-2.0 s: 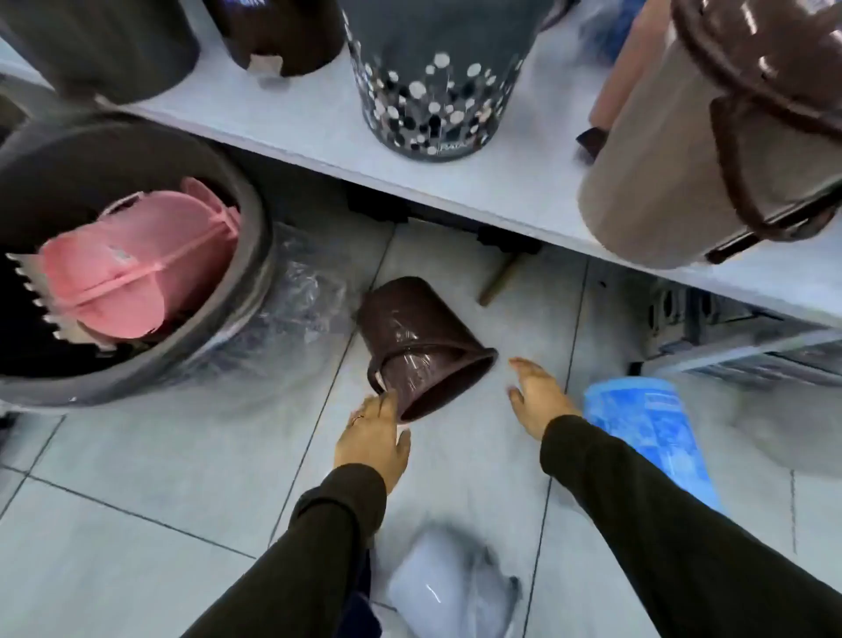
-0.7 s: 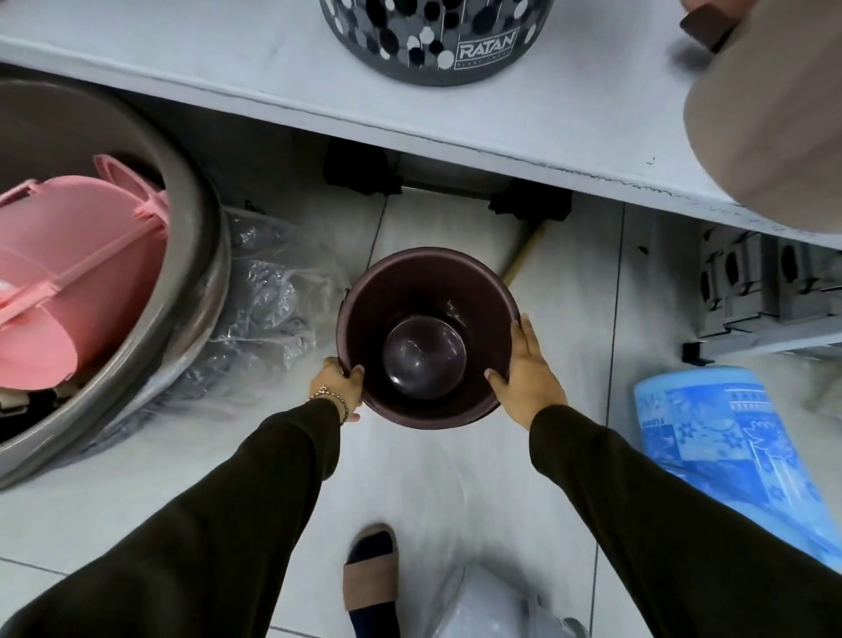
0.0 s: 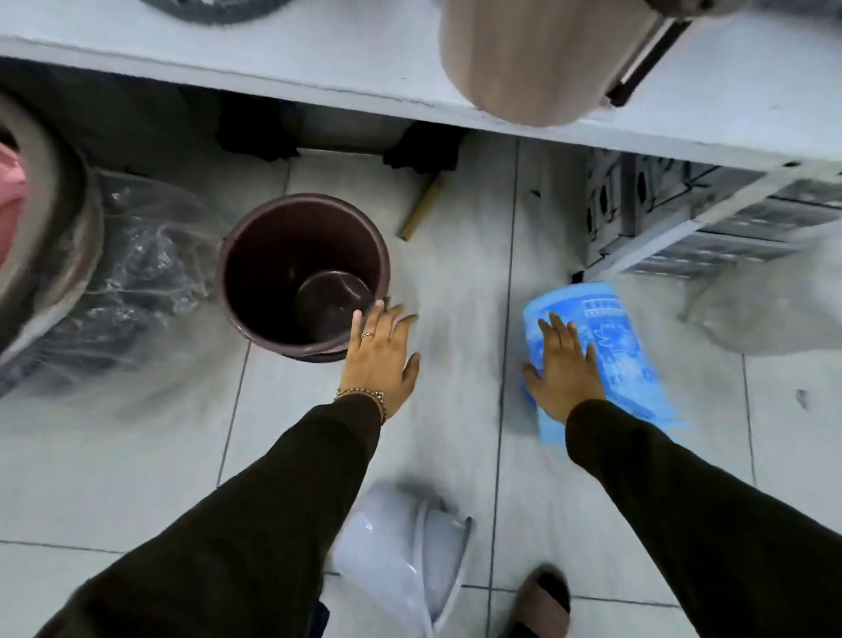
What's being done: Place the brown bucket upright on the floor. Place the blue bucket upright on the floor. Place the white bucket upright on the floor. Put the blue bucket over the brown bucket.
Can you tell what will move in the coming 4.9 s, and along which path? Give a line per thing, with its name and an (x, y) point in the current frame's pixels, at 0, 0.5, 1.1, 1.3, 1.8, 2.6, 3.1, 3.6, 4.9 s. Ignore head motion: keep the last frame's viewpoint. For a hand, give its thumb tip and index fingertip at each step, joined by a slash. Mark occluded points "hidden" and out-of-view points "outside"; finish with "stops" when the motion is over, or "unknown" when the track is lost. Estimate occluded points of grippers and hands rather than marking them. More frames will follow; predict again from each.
blue patterned bucket: (605, 355) (601, 367) (621, 339) (616, 328) (616, 326) (616, 326) (616, 326) (616, 326) (518, 295)
small white bucket: (403, 555) (403, 555) (403, 555) (403, 555) (403, 555) (403, 569) (447, 502) (448, 493) (448, 493)
left hand: (415, 353)/(412, 315) (584, 448)/(576, 421) (574, 344)/(559, 337) (570, 331)/(551, 326) (567, 376)/(535, 346) outside/(396, 602) (400, 547)/(384, 518) (416, 491)/(385, 465) (454, 390)/(382, 335)
right hand: (530, 363)/(545, 322) (688, 440)/(677, 408) (707, 377)/(721, 336) (700, 366)/(722, 331) (721, 389)/(740, 348) (473, 592)/(461, 560) (503, 524)/(494, 469) (566, 489)/(586, 457) (648, 373)/(656, 340)

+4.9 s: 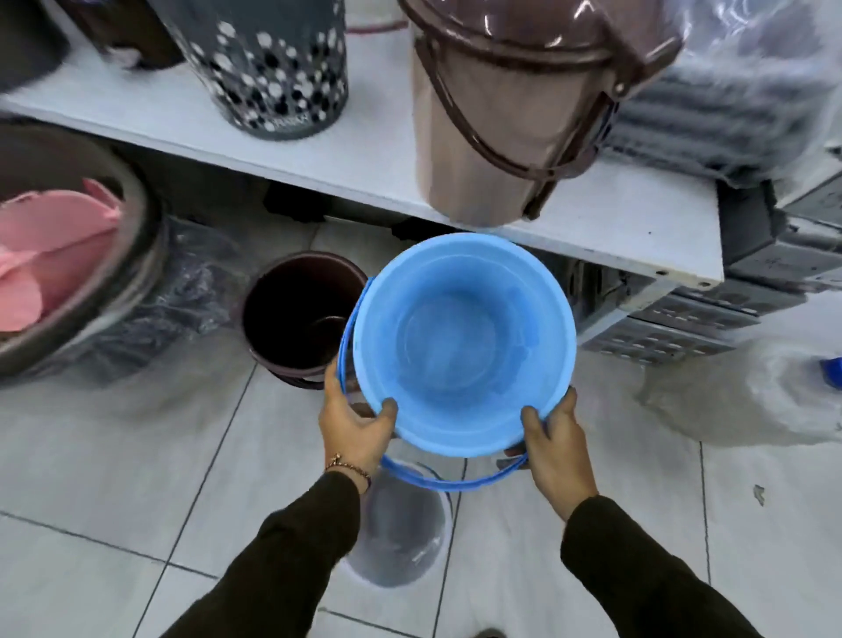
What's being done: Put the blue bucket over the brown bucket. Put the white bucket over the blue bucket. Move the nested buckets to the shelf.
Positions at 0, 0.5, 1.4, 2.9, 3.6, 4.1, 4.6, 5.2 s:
brown bucket: (303, 318) (303, 318) (303, 318) (303, 318) (300, 366) (297, 406) (267, 438) outside
blue patterned bucket: (463, 345) (314, 300) (327, 376) (327, 376) (327, 376) (328, 349) (310, 349) (61, 118)
small white bucket: (397, 526) (397, 526) (397, 526) (275, 314) (303, 344) (300, 342) (266, 352) outside
left hand: (385, 399)/(339, 352) (214, 337)/(174, 310) (263, 421)/(248, 381) (217, 367)/(191, 326) (254, 358)/(215, 336) (250, 350)/(229, 340) (185, 367)/(151, 344) unknown
right hand: (521, 402)/(531, 379) (327, 321)/(336, 305) (379, 453)/(417, 429) (317, 351)/(328, 326) (325, 358)/(376, 336) (329, 356)/(360, 341) (304, 379)/(348, 353) unknown

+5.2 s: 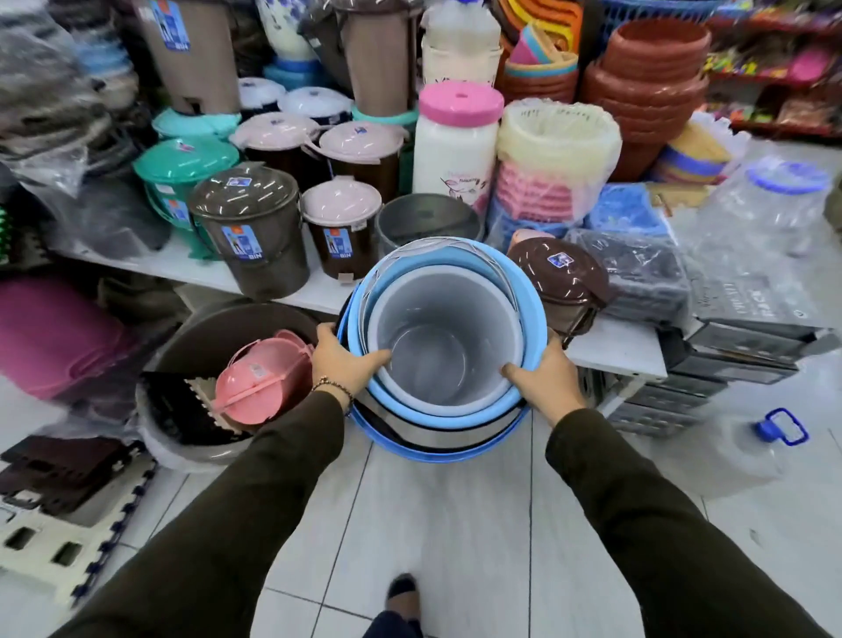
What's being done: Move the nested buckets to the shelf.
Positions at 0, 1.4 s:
brown bucket: (434, 428) (420, 254)
blue patterned bucket: (446, 338) (439, 253)
small white bucket: (445, 339) (429, 212)
left hand: (387, 348)/(344, 325) (402, 213)/(369, 211)
right hand: (505, 360)/(538, 325) (456, 222)/(483, 219)

